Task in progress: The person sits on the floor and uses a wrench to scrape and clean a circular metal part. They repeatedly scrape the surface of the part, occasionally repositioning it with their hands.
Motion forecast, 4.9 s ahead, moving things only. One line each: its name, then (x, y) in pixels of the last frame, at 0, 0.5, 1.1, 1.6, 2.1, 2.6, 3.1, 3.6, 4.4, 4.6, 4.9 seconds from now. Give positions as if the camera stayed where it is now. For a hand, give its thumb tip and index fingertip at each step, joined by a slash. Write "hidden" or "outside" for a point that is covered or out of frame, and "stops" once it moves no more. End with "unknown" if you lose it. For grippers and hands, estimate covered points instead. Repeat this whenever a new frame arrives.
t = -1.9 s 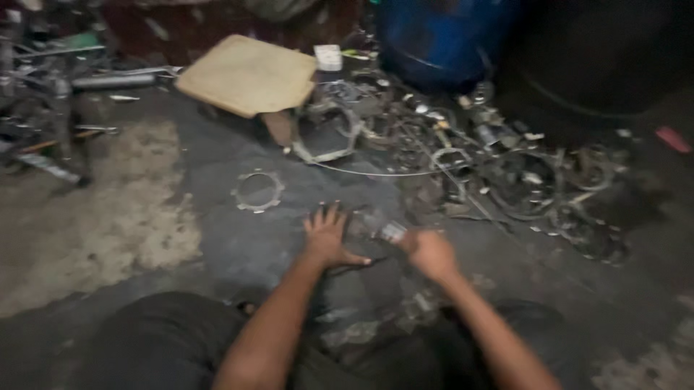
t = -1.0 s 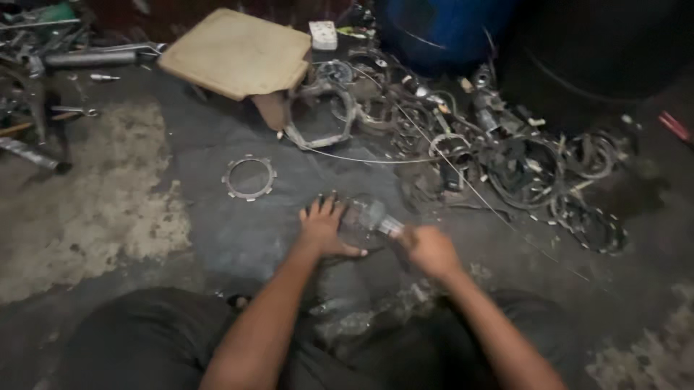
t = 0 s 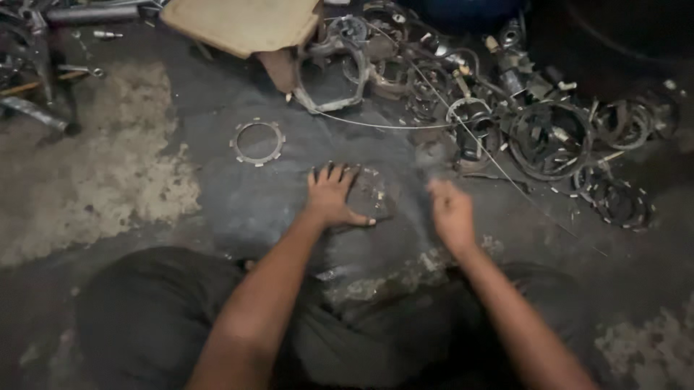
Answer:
silver open-end wrench: (437, 179) (402, 222) (403, 210) (452, 178) (397, 224) (435, 188) (404, 214) (411, 215) (429, 189) (397, 219) (401, 226)
dark grimy clutch plate ring: (359, 194) (355, 210) (355, 202) (356, 200) (356, 203) (359, 207) (357, 199) (353, 204) (354, 204) (351, 206) (351, 213)
left hand: (367, 233)/(353, 176) (366, 239)/(354, 179) (363, 237)/(357, 175) (364, 234)/(359, 173) (361, 234)/(357, 173) (364, 243)/(360, 181) (368, 236)/(365, 175) (358, 241)/(354, 181) (359, 235)/(358, 176) (358, 238)/(359, 177) (356, 246)/(358, 185)
right hand: (420, 205)/(421, 214) (409, 216)/(408, 216) (402, 215)/(415, 219) (448, 177)/(442, 186) (405, 229)/(408, 226) (422, 205)/(417, 209) (406, 208)/(409, 215) (410, 203)/(409, 213) (416, 204)/(413, 207) (399, 213)/(405, 228) (402, 218)/(410, 227)

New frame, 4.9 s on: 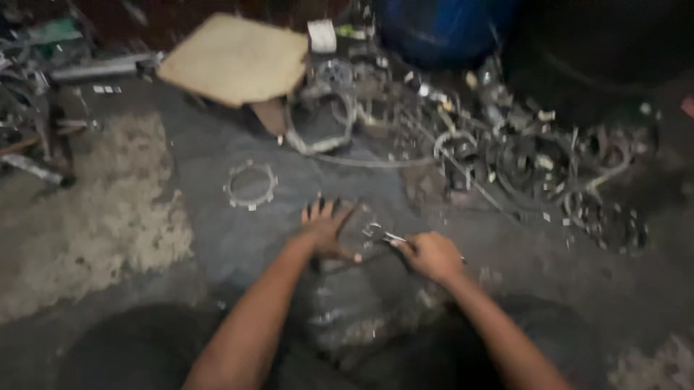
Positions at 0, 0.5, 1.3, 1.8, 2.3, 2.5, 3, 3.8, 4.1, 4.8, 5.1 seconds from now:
silver open-end wrench: (401, 242) (403, 234) (402, 240) (437, 207) (423, 237) (418, 237) (426, 228) (413, 205) (431, 186) (401, 215) (403, 230)
dark grimy clutch plate ring: (349, 231) (354, 221) (355, 220) (354, 227) (357, 226) (358, 223) (359, 220) (359, 220) (361, 215) (356, 208) (355, 218)
left hand: (356, 264)/(355, 202) (359, 256)/(360, 191) (356, 259)/(359, 193) (359, 264)/(353, 200) (364, 260)/(351, 198) (364, 257)/(347, 201) (367, 254)/(350, 194) (366, 252)/(357, 194) (363, 247)/(367, 189) (357, 244)/(365, 186) (356, 253)/(361, 194)
right hand: (401, 234)/(410, 242) (399, 238)/(416, 244) (400, 246)/(417, 258) (428, 214)/(429, 217) (419, 243)/(430, 237) (417, 248)/(429, 244) (426, 240)/(433, 232) (408, 215)/(418, 218) (414, 202)/(414, 203) (401, 219)/(419, 230) (402, 230)/(417, 236)

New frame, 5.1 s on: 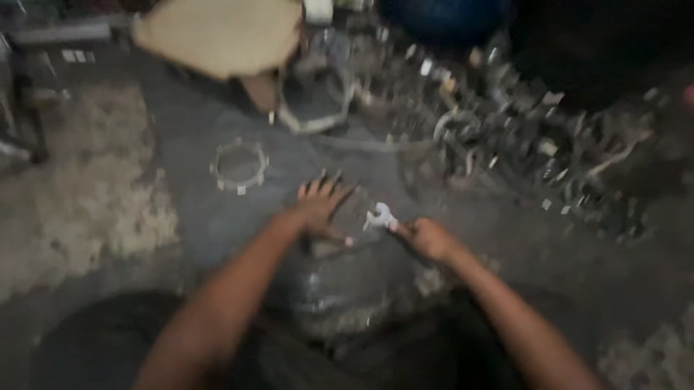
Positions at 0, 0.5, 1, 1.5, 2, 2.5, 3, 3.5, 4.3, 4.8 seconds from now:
silver open-end wrench: (397, 226) (443, 227) (430, 236) (402, 228) (409, 208) (412, 213) (423, 188) (398, 222) (403, 229) (440, 183)
left hand: (348, 251)/(353, 188) (374, 246)/(328, 190) (370, 240)/(334, 172) (366, 246)/(346, 184) (366, 249)/(352, 178) (364, 252)/(348, 181) (363, 256)/(349, 185) (363, 256)/(350, 183) (361, 254)/(351, 183) (363, 249)/(352, 179)
right hand: (396, 227)/(411, 233) (437, 234)/(450, 238) (428, 243)/(433, 238) (393, 217)/(404, 228) (411, 202)/(421, 211) (407, 209)/(408, 205) (424, 194)/(417, 200) (396, 226)/(408, 236) (403, 243)/(417, 246) (442, 189)/(432, 191)

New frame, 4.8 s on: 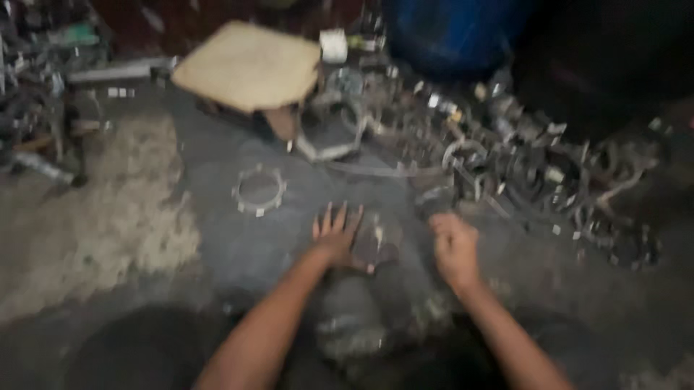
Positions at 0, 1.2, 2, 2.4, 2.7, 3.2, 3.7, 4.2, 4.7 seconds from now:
silver open-end wrench: (440, 214) (424, 222) (404, 256) (439, 206) (425, 209) (419, 233) (403, 266) (441, 266) (425, 289)
dark grimy clutch plate ring: (358, 239) (355, 246) (359, 245) (359, 231) (356, 234) (364, 245) (359, 243) (366, 249) (363, 259)
left hand: (369, 276)/(358, 209) (367, 275)/(359, 207) (368, 282)/(361, 213) (369, 272)/(360, 205) (364, 276)/(358, 207) (372, 281)/(367, 212) (367, 288)/(363, 217) (383, 265)/(350, 208) (359, 252)/(339, 213)
right hand: (442, 221)/(433, 222) (417, 242)/(410, 239) (404, 248)/(411, 252) (424, 225)/(422, 234) (401, 234)/(407, 239) (406, 245)/(407, 245) (396, 266)/(411, 277) (440, 279)/(451, 277) (424, 299)/(435, 293)

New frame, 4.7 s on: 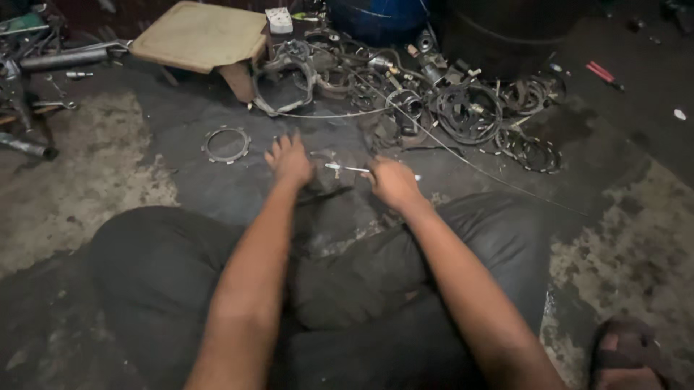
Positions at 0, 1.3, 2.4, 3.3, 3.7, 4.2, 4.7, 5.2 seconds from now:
silver open-end wrench: (364, 170) (359, 154) (366, 156) (360, 171) (360, 149) (346, 175) (355, 181) (362, 165)
dark grimy clutch plate ring: (318, 169) (307, 160) (313, 159) (314, 160) (311, 163) (309, 161) (317, 159) (312, 155)
left hand: (314, 162)/(293, 131) (314, 186)/(311, 139) (319, 189)/(319, 142) (321, 190)/(318, 144) (318, 182)/(317, 136) (315, 188)/(314, 141) (321, 184)/(321, 138) (317, 183)/(318, 136)
right hand: (364, 177)/(372, 173) (360, 155)/(367, 156) (354, 167)/(363, 176) (354, 165)/(363, 176) (360, 139)/(366, 154) (351, 171)/(357, 179) (354, 170)/(360, 175) (352, 166)/(361, 180)

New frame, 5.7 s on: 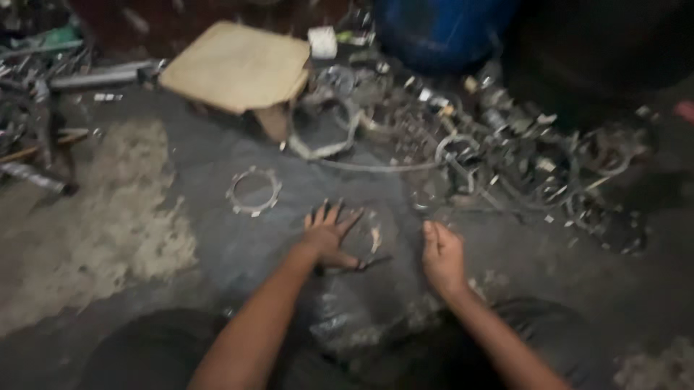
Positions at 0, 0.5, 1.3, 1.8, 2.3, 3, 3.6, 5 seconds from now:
silver open-end wrench: (430, 223) (403, 255) (421, 215) (400, 244) (401, 258) (415, 218) (408, 216) (397, 255)
left hand: (358, 272)/(360, 211) (355, 276)/(361, 215) (349, 271)/(369, 215) (351, 268)/(370, 214) (354, 269)/(374, 216) (350, 274)/(361, 211) (349, 272)/(364, 208) (349, 274)/(366, 216)
right hand: (413, 239)/(410, 239) (398, 247)/(398, 259) (411, 234)/(407, 230) (398, 231)/(397, 234) (400, 267)/(410, 267) (410, 223)/(415, 227) (401, 230)/(401, 229) (391, 252)/(397, 254)

